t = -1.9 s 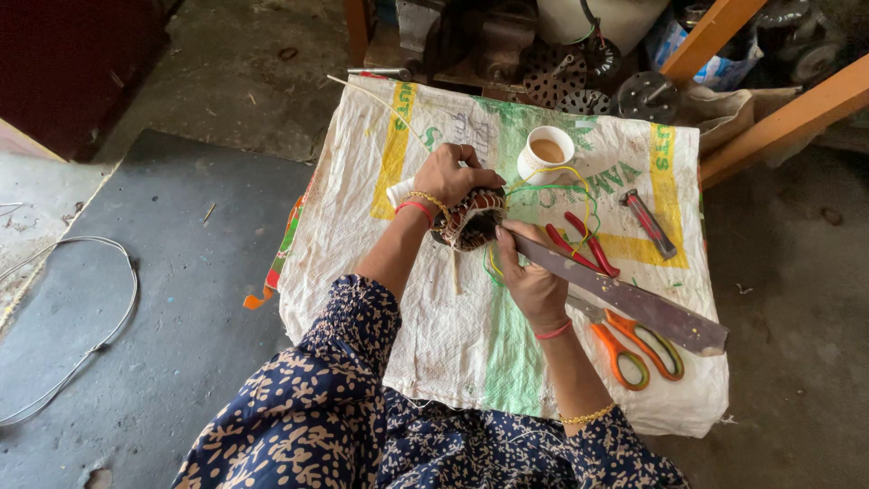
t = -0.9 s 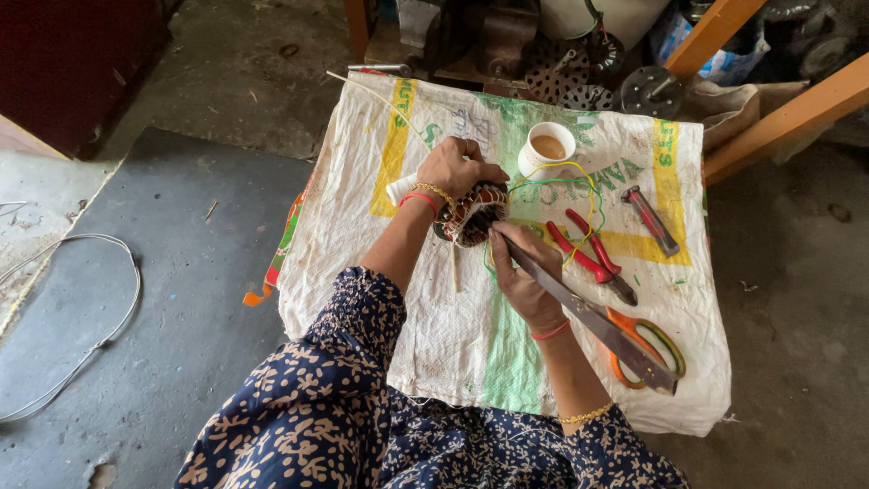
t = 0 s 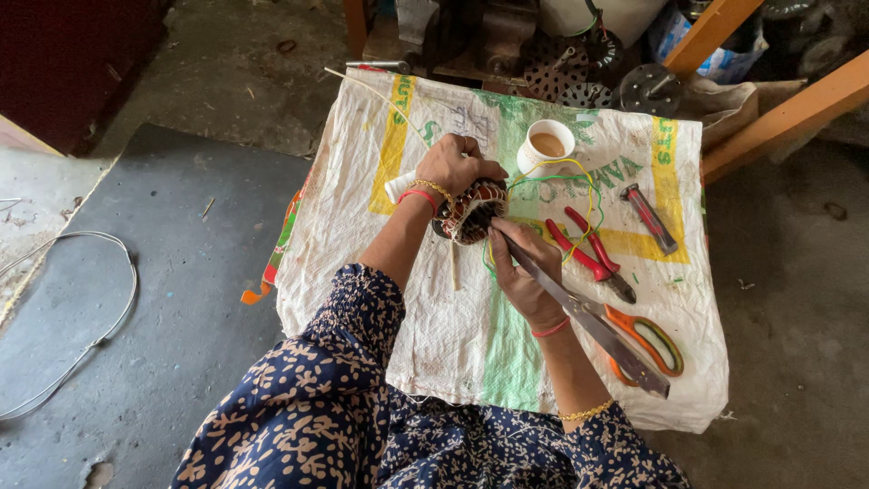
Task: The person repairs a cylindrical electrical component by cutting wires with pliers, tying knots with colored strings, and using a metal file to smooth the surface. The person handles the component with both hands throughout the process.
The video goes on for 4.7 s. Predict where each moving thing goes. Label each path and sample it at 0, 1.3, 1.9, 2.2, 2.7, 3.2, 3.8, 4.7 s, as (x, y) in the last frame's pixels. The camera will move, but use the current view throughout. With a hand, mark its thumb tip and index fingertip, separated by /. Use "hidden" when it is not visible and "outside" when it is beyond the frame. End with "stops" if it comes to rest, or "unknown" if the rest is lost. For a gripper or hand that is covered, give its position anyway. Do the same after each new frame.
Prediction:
long flat metal file: (577, 308) (577, 311) (545, 325) (571, 323) (574, 336) (588, 318) (647, 283) (600, 174)
right hand: (493, 231)/(496, 221) (493, 233)/(495, 222) (484, 237)/(484, 229) (496, 240)/(496, 231) (496, 248)/(496, 240) (501, 245)/(502, 240) (507, 233)/(508, 225) (495, 221)/(489, 216)

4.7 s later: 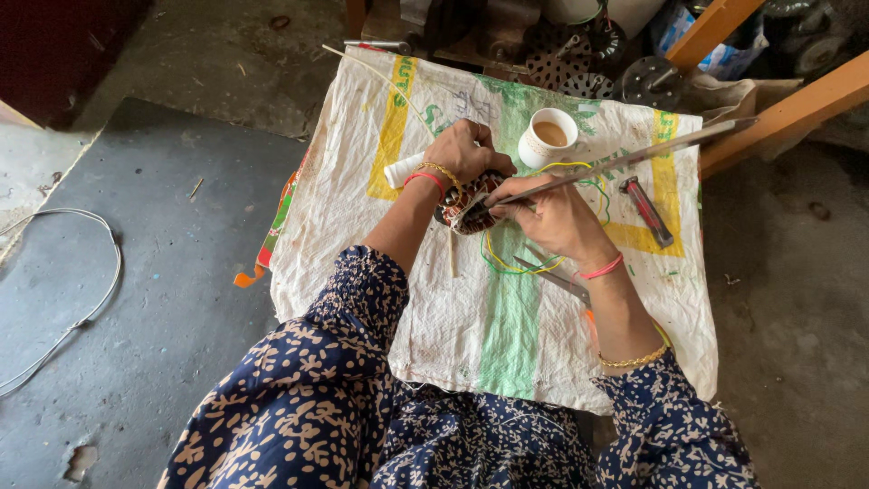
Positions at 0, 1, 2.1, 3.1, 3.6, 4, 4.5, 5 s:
long flat metal file: (608, 164) (583, 219) (611, 177) (651, 211) (648, 186) (645, 171) (648, 171) (640, 161)

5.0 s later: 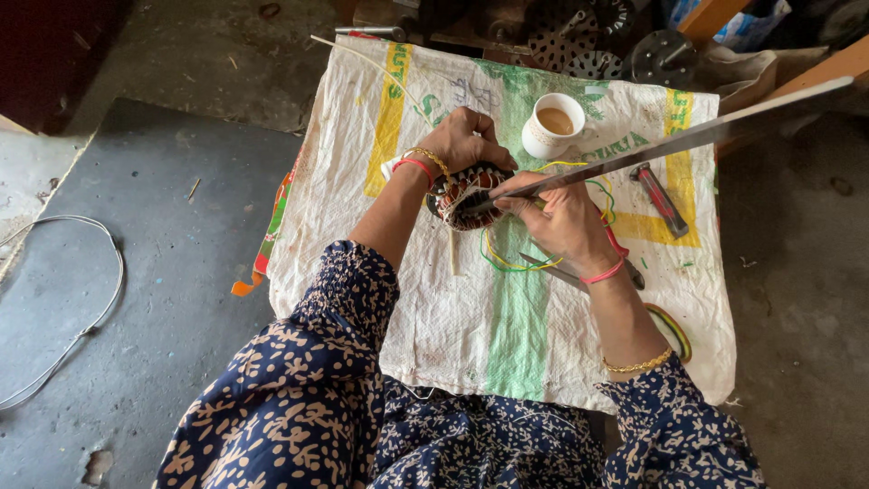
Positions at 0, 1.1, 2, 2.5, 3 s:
long flat metal file: (649, 149) (644, 145) (700, 233) (690, 260) (661, 235)
cylindrical copper-wound motor stator with lead wires: (467, 197) (467, 195) (472, 210) stops
left hand: (508, 164)/(487, 156) (507, 164)/(489, 155) (514, 182)/(500, 171) (517, 187)/(507, 179) (515, 187)/(509, 178)
right hand: (498, 203)/(494, 196) (499, 201)/(493, 196) (530, 226)/(526, 215) (534, 234)/(532, 222) (519, 223)/(523, 217)

